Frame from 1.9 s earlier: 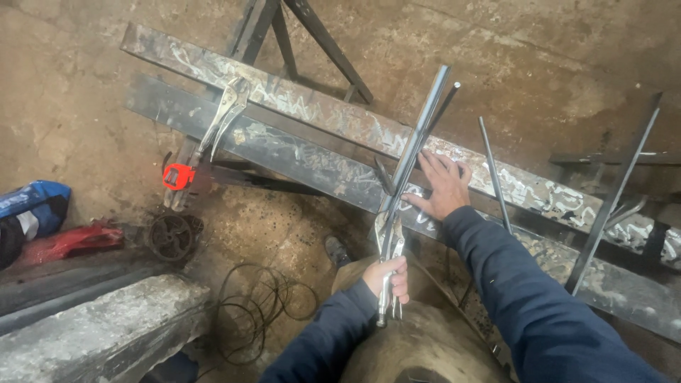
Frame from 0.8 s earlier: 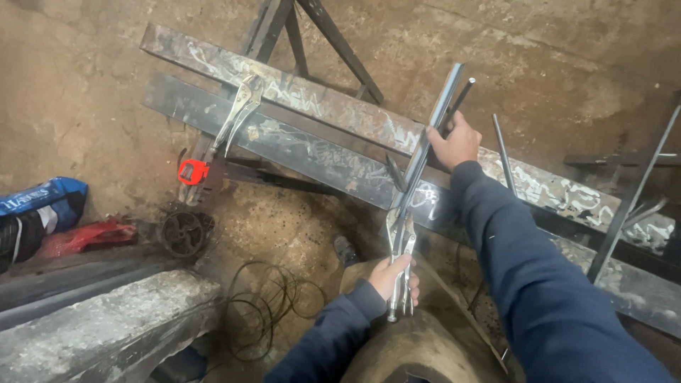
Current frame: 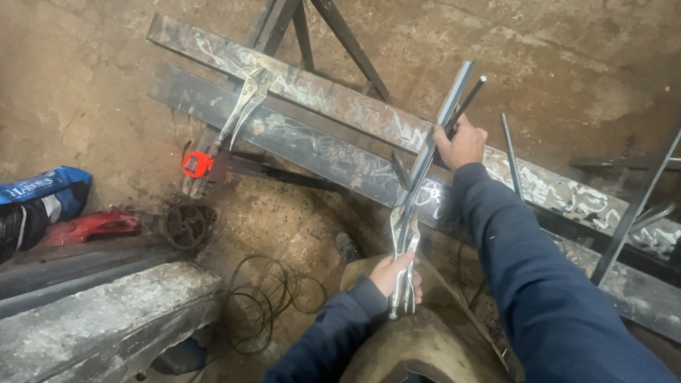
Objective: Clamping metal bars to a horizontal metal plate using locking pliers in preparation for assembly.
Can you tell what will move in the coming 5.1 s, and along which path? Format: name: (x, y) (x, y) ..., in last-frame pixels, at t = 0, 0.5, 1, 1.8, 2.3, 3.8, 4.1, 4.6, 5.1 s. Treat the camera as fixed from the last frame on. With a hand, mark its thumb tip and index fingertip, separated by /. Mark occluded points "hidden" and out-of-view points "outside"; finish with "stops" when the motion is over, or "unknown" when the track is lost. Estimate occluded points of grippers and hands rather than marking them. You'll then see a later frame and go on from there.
silver locking pliers: (404, 256) (405, 258) (404, 260) (409, 267) (409, 278) stops
straight metal rod: (514, 167) (514, 167) (514, 167) (552, 214) (532, 192) (538, 197) stops
bent metal rod: (431, 154) (430, 154) (429, 154) (436, 180) stops
left hand: (409, 254)/(414, 263) (409, 253)/(414, 264) (408, 254)/(413, 265) (394, 255)/(406, 256) (380, 250)/(393, 249) (386, 185)/(384, 185) (396, 151)/(415, 134) (409, 154)/(430, 133) (411, 159)/(432, 136)
right hand: (438, 128)/(448, 115) (437, 127)/(442, 119) (435, 128)/(443, 120) (540, 207)/(537, 196) (529, 194)/(524, 186) (522, 196)/(520, 187) stops

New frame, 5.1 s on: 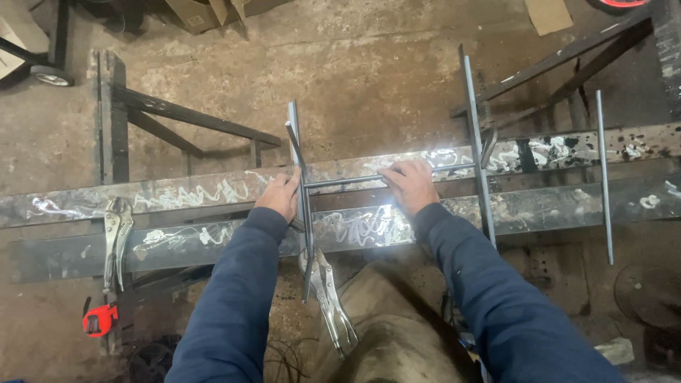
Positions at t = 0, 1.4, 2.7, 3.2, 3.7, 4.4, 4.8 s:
straight metal rod: (389, 177) (390, 181) (397, 189) (408, 231) (399, 235) (407, 228) (396, 232)
left hand: (295, 195)/(300, 168) (297, 172)/(290, 169) (267, 276)/(266, 284) (274, 294)/(275, 299) (277, 298)/(274, 302) (282, 302)/(279, 305) (282, 302)/(273, 301)
right hand: (386, 182)/(380, 173) (384, 187)/(378, 178) (393, 194)/(387, 187) (410, 235)/(397, 227) (403, 237)/(391, 229) stops

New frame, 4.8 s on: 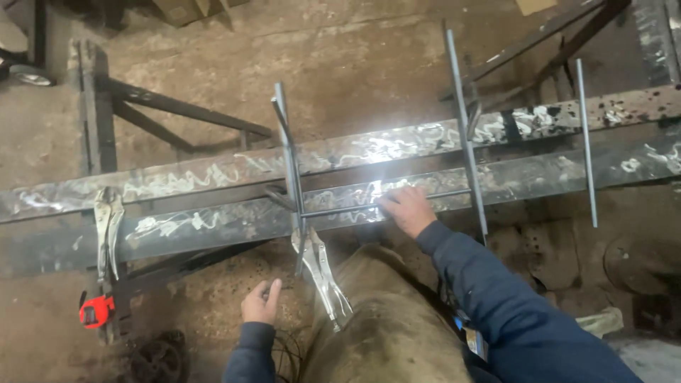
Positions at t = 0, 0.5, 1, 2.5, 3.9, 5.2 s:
straight metal rod: (385, 203) (385, 202) (387, 201) (384, 200) (380, 195) (374, 150)
left hand: (279, 281)/(271, 281) (243, 265)/(253, 266) (327, 204)/(325, 206) (328, 203)/(326, 202) (326, 202)/(324, 203) (258, 244)/(253, 236)
right hand: (393, 206)/(380, 200) (386, 207)/(374, 198) (503, 213)/(495, 225) (488, 217)/(486, 219) (491, 212)/(491, 211) (409, 148)/(406, 138)

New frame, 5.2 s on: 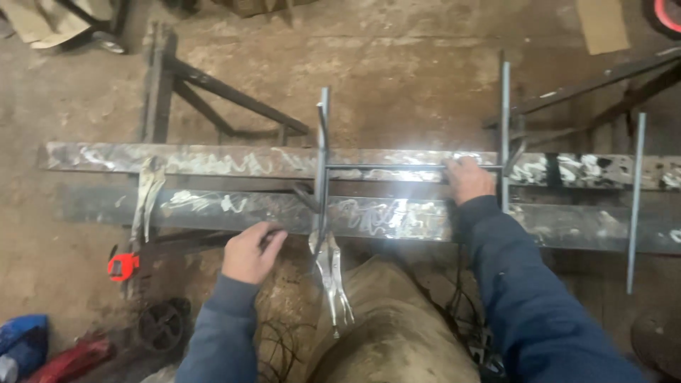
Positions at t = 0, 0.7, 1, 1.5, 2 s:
straight metal rod: (415, 167) (424, 156) (378, 170) (245, 177) (244, 171)
left hand: (285, 232)/(282, 223) (288, 246)/(282, 238) (290, 233)/(270, 205) (248, 235)/(246, 240) (249, 228)/(238, 227)
right hand: (451, 172)/(450, 161) (452, 161)/(450, 151) (409, 163)/(400, 151) (378, 191)/(379, 172) (402, 219)/(404, 209)

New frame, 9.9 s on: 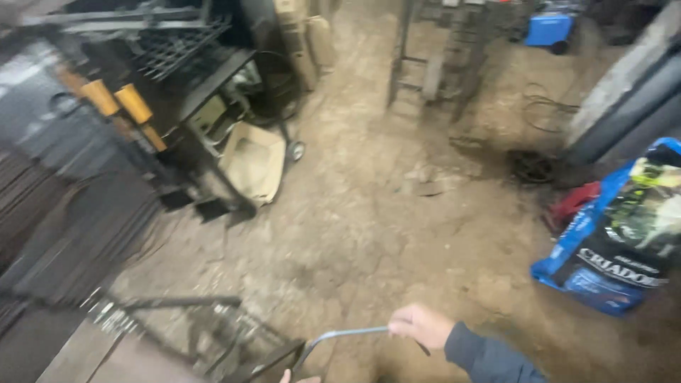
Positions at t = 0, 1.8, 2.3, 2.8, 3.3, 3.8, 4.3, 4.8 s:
bent metal rod: (340, 333) (488, 48) outside outside outside outside outside outside
left hand: (306, 356)/(328, 367) (482, 47)/(480, 44) outside outside outside outside outside outside
right hand: (393, 329)/(394, 337) (524, 103)/(525, 104) unknown

